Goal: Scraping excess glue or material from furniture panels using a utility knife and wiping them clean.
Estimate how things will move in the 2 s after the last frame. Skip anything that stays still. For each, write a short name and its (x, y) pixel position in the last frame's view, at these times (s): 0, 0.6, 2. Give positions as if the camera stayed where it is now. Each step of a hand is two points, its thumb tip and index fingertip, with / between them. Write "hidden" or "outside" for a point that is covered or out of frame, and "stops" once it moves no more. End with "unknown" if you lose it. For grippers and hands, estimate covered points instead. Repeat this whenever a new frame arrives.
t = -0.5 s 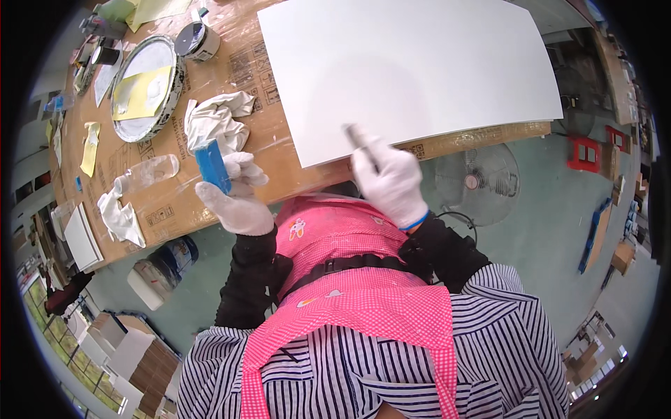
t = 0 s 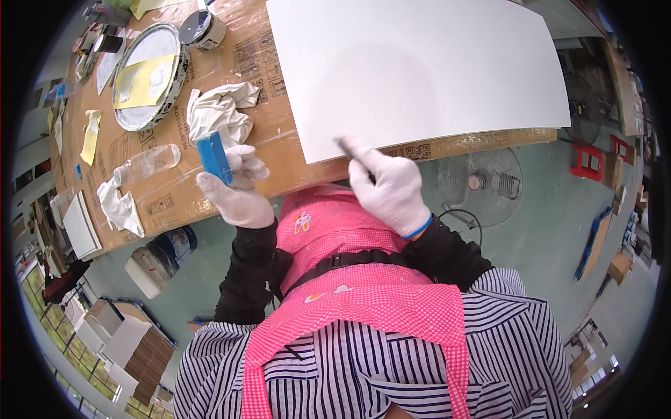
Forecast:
blue plastic scraper block: (214, 158) (198, 132) (294, 92)
metal utility knife blade: (344, 147) hidden (573, 127)
left hand: (194, 180)/(236, 159) (173, 158)/(215, 124) (275, 105)/(304, 99)
right hand: (361, 161)/(348, 137) (326, 198)/(305, 177) (568, 132)/(575, 123)

